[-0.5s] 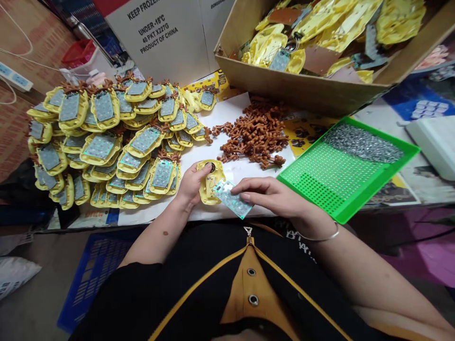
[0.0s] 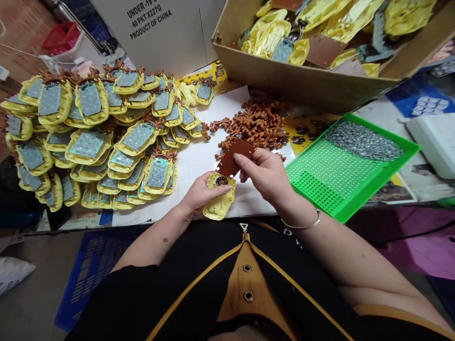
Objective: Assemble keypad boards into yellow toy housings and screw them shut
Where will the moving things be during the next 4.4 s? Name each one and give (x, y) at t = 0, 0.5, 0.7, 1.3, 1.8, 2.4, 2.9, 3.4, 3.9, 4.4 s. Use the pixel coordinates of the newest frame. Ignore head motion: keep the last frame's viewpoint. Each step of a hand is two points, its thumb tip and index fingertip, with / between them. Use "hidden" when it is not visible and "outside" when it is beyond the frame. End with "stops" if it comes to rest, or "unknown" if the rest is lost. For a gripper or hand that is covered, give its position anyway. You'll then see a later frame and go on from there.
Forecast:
yellow toy housing: (219, 196) (220, 194) (222, 197) (224, 193) (224, 191) (224, 197) (225, 194) (220, 186) (215, 184) (213, 182)
keypad circuit board with brown back: (235, 159) (248, 164) (246, 161) (253, 167) (249, 163) (237, 173) (237, 179) (223, 188) (218, 186) (215, 185)
left hand: (234, 187)/(226, 178) (232, 181)/(224, 175) (235, 186)/(229, 178) (230, 187)/(229, 175) (227, 187)/(231, 172) (229, 185)/(230, 177) (230, 183)/(231, 175) (221, 176)/(221, 167) (215, 175)/(215, 164) (213, 175)/(213, 162)
right hand: (231, 154)/(237, 166) (245, 159)/(252, 173) (243, 161)/(247, 170) (251, 163)/(257, 174) (247, 162)/(253, 177) (237, 176)/(232, 176) (245, 181)/(233, 177) (235, 191)/(222, 185) (228, 189)/(217, 183) (226, 189)/(216, 183)

